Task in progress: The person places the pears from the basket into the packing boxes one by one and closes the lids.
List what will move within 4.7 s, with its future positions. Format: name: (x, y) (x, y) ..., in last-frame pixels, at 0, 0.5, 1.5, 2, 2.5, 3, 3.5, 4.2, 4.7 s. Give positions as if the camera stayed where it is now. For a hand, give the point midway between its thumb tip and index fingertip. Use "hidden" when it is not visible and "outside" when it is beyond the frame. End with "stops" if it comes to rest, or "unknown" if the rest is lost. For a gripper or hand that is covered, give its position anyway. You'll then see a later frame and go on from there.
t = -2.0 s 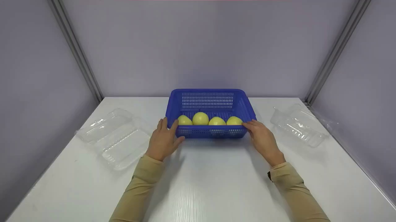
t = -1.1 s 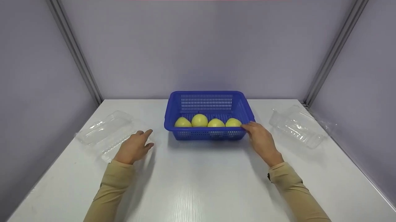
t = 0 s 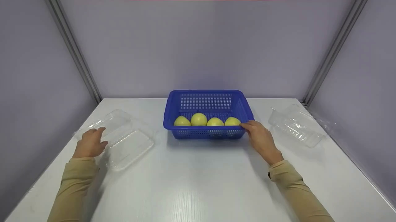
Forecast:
clear plastic clamshell box: (114, 140) (116, 141) (147, 159) (158, 162) (164, 162) (167, 163) (171, 163) (178, 164) (185, 165)
left hand: (104, 135) (106, 140) (141, 154) (153, 150) (158, 150) (160, 150) (163, 151) (177, 157) (186, 159)

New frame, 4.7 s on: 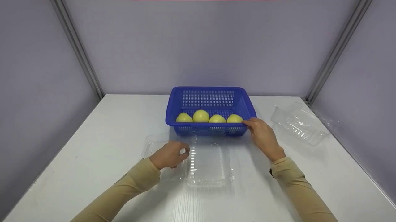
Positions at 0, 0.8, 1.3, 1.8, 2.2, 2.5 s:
clear plastic clamshell box: (187, 161) (195, 162) stops
left hand: (188, 155) (195, 156) stops
right hand: (245, 124) (239, 117) (233, 117) (230, 118) (228, 119) (227, 118)

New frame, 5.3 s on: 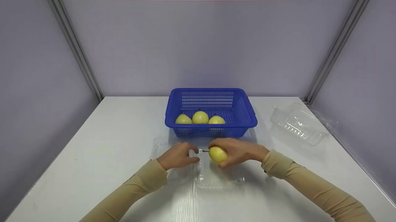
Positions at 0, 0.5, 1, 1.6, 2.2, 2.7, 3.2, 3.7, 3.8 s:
yellow pear: (220, 154) (220, 170) (222, 172) stops
left hand: (198, 157) (197, 157) (196, 157) (196, 176) stops
right hand: (213, 158) (211, 171) (211, 173) (211, 172) (210, 171) (210, 154) (213, 126) (215, 113) (214, 115)

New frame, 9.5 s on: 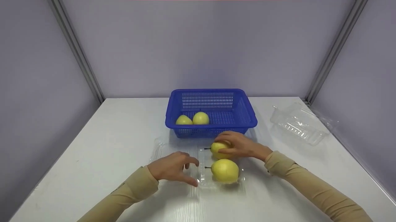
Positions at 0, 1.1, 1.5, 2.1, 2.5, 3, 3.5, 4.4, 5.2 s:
clear plastic clamshell box: (198, 164) (198, 164) (198, 164) (198, 164) (198, 164) (197, 165) (193, 163) (206, 160) (215, 161)
left hand: (197, 177) (196, 173) (188, 166) (163, 157) (154, 157) (154, 154) (149, 140) (190, 139) (224, 165)
right hand: (215, 148) (228, 147) (230, 148) (229, 149) (228, 150) stops

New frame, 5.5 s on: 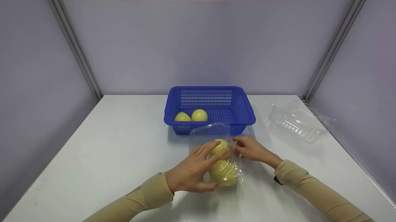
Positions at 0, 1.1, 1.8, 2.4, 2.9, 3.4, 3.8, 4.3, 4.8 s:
clear plastic clamshell box: (214, 158) (214, 161) (215, 160) (214, 160) (211, 158) (208, 153) (210, 151) stops
yellow pear: (223, 173) (221, 175) (215, 174) (210, 174) (203, 172) (196, 163) (197, 158) stops
yellow pear: (220, 150) (220, 151) (223, 153) (224, 156) stops
left hand: (223, 168) (218, 181) (211, 172) (198, 168) (187, 156) (178, 144) (181, 148) (183, 151) (183, 152)
right hand: (227, 144) (228, 136) (235, 139) (238, 146) (239, 150) (238, 156) (238, 152) stops

